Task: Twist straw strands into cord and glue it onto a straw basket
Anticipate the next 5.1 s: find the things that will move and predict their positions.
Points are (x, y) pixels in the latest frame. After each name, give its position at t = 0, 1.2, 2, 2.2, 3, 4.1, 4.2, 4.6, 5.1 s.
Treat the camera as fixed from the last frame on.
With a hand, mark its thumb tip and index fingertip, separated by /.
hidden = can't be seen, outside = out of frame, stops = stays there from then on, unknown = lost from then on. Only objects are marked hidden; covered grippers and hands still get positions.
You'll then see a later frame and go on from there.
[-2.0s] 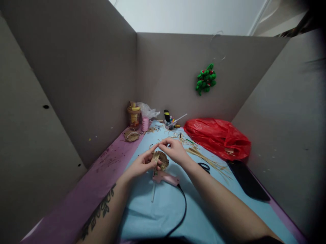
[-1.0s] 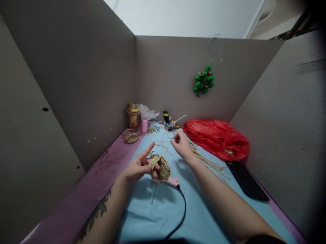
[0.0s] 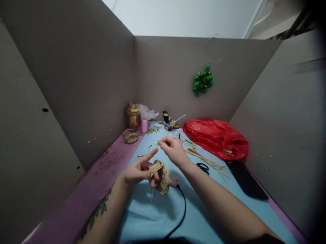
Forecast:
small woven straw basket: (160, 177) (137, 150) (137, 148) (142, 148) (165, 157) (165, 156) (166, 156) (169, 158) (169, 157)
short dark-tipped twist tie: (142, 156) (146, 153) (150, 150) (171, 137) (169, 158) (168, 159) (170, 159) stops
left hand: (150, 174)/(156, 148) (134, 144)/(137, 146) (150, 157)/(148, 146) (149, 151)/(146, 143) (170, 157)/(158, 141) (168, 159)/(162, 144) (169, 161)/(164, 145) (171, 164)/(169, 156) (171, 162)/(168, 156)
right hand: (160, 143)/(160, 146) (147, 154)/(146, 154) (153, 153)/(152, 156) (170, 143)/(171, 148) (170, 159)/(168, 156) (171, 159)/(172, 158) (172, 155)/(172, 157) (172, 151)/(174, 159) (172, 154)/(173, 159)

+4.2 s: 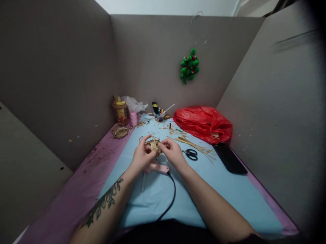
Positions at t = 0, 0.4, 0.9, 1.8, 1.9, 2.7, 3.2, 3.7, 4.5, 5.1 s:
small woven straw basket: (154, 147) (157, 148) (157, 147) (157, 148) (158, 149) (157, 147) (157, 148) (157, 148) (165, 145) (162, 144)
left hand: (157, 151)/(152, 136) (159, 153)/(157, 147) (159, 152)/(156, 147) (158, 149)/(155, 144) (159, 149)/(156, 145) (161, 152)/(154, 143) (161, 149)/(153, 143) (160, 144)/(150, 141) (164, 138)/(158, 137) unknown
right hand: (160, 145)/(160, 147) (159, 141)/(162, 148) (159, 144)/(161, 149) (159, 146)/(161, 150) (160, 145)/(161, 149) (160, 145)/(162, 149) (160, 146)/(162, 149) (159, 143)/(162, 147) (167, 149)/(166, 149) (166, 149)/(165, 149)

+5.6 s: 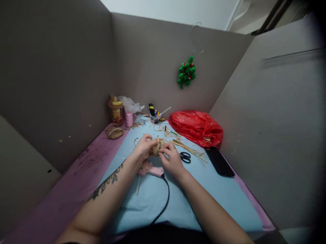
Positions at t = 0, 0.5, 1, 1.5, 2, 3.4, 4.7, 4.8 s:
small woven straw basket: (158, 147) (160, 144) (159, 143) (125, 131) (126, 140) (133, 151) stops
bunch of long straw strands: (189, 149) (189, 149) (189, 149) (189, 149) (189, 149) (184, 156) (171, 168) (171, 168)
left hand: (160, 141)/(152, 138) (160, 139)/(155, 138) (155, 141)/(150, 134) (127, 131)/(121, 125) (128, 137)/(123, 131) (184, 144)/(185, 146) (182, 152)/(179, 157) (181, 151)/(179, 155)
right hand: (161, 153)/(158, 153) (163, 151)/(163, 153) (167, 148)/(166, 150) (142, 146)/(143, 148) (151, 177)/(151, 166) (181, 149)/(179, 152) (182, 148)/(182, 151) (183, 148)/(183, 151)

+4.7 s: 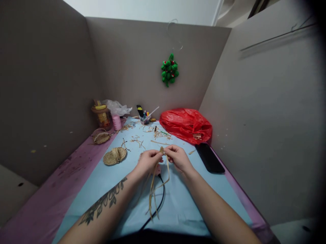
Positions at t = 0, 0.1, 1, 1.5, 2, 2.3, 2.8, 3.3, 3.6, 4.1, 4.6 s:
bunch of long straw strands: (155, 171) (155, 170) (155, 164) (151, 167) (148, 166) (151, 171) (152, 168) (154, 169) (154, 165) (165, 156) (184, 142)
left hand: (164, 153)/(163, 158) (163, 152)/(163, 156) (164, 151)/(159, 153) (161, 149)/(155, 151) (155, 146)/(149, 144) (160, 150)/(153, 146) (159, 151)/(156, 150) (162, 153)/(157, 152) (160, 151)/(156, 152) (160, 153)/(155, 150) (171, 128)/(168, 124)
right hand: (164, 149)/(166, 152) (165, 148)/(167, 151) (164, 149)/(165, 152) (169, 142)/(170, 145) (174, 139)/(176, 141) (157, 149)/(160, 151) (166, 150)/(168, 151) (162, 148)/(163, 148) (162, 148)/(164, 148) (173, 144)/(175, 144) (198, 136)/(201, 137)

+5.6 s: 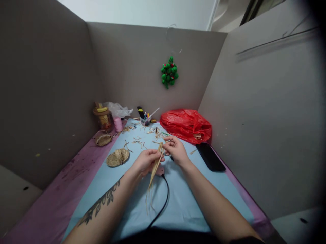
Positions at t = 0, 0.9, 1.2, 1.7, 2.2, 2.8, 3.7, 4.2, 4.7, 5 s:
bunch of long straw strands: (155, 168) (158, 171) (158, 172) (156, 173) (154, 175) (151, 179) (141, 165) (134, 159) (119, 157) (119, 158)
left hand: (162, 154)/(162, 155) (167, 157)/(165, 160) (164, 154)/(166, 158) (162, 155)/(165, 157) (161, 151)/(165, 154) (163, 152)/(165, 158) (147, 144)/(147, 144) (133, 143)/(133, 140) (114, 144)/(114, 140) (113, 143)/(114, 139)
right hand: (163, 145)/(166, 140) (163, 148)/(165, 152) (163, 148)/(166, 152) (162, 148)/(161, 141) (165, 145)/(159, 141) (161, 149)/(158, 149) unknown

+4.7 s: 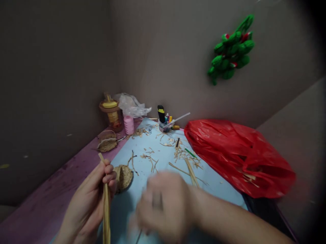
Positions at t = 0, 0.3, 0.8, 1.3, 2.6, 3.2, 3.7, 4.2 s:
bunch of long straw strands: (106, 203) (106, 203) (109, 210) (110, 211) (163, 153) (161, 150) (163, 152) (159, 145)
short dark-tipped twist tie: (132, 159) (132, 157) (132, 157) (133, 157) (168, 141) (162, 140) (166, 142) (163, 143)
left hand: (107, 170)/(107, 165) (107, 166)/(107, 162) (110, 164)/(111, 162) (112, 163)/(114, 161) (162, 153)/(163, 158) (159, 150)/(159, 156) (162, 152)/(162, 157) (161, 147)/(161, 153)
right hand: (129, 189)/(123, 182) (132, 150)/(130, 149) (133, 151)/(132, 153) (137, 154)/(135, 155) (172, 136)/(172, 139) (164, 140)/(165, 143) (170, 138)/(171, 143) (167, 141)/(169, 145)

